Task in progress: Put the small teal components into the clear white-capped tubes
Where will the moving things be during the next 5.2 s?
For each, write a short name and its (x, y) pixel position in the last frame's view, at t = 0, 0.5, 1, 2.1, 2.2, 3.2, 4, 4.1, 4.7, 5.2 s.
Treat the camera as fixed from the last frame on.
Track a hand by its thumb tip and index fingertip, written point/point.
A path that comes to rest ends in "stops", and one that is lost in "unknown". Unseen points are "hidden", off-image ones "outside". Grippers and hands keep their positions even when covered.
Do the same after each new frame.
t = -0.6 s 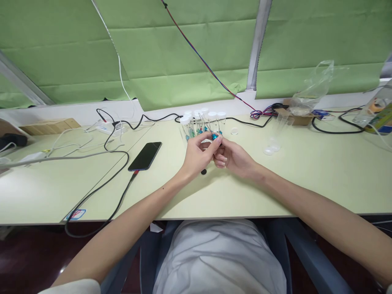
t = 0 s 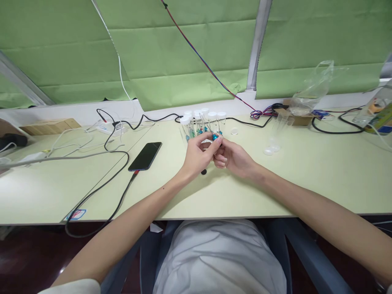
left hand: (226, 138)/(221, 144) (225, 138)/(223, 142) (227, 138)/(227, 138) (220, 134)/(222, 136) (221, 135)/(222, 136) (220, 136)/(222, 134) (219, 135)/(221, 135) (219, 135)/(221, 135) (220, 136)/(222, 139) (217, 136)/(215, 141)
right hand: (218, 133)/(217, 151) (219, 130)/(221, 153) (225, 127)/(225, 155) (215, 135)/(217, 145) (215, 134)/(219, 146) (216, 132)/(219, 149) (216, 134)/(219, 147) (214, 135)/(219, 147) (215, 134)/(219, 147) (224, 129)/(220, 144)

